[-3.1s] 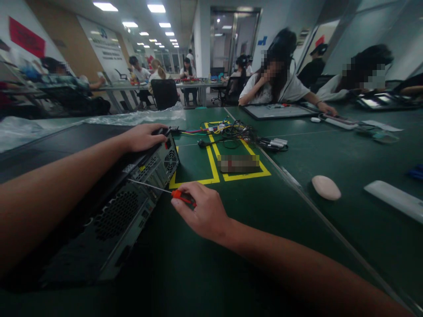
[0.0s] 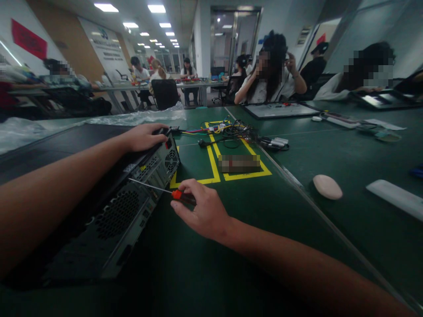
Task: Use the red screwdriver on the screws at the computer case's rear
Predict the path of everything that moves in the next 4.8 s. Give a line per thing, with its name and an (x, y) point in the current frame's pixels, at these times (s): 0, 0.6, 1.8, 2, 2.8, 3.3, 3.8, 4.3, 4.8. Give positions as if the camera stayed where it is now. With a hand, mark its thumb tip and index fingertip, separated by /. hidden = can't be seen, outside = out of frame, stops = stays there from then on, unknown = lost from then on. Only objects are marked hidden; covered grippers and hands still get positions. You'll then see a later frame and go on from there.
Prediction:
right hand: (169, 202)/(173, 191) (173, 199)/(175, 194) (174, 195)/(175, 193) (173, 195)/(174, 192) (176, 197)/(174, 194) (173, 198)/(174, 192) (173, 197)/(174, 193) (178, 197)/(176, 194) (174, 194)/(175, 191)

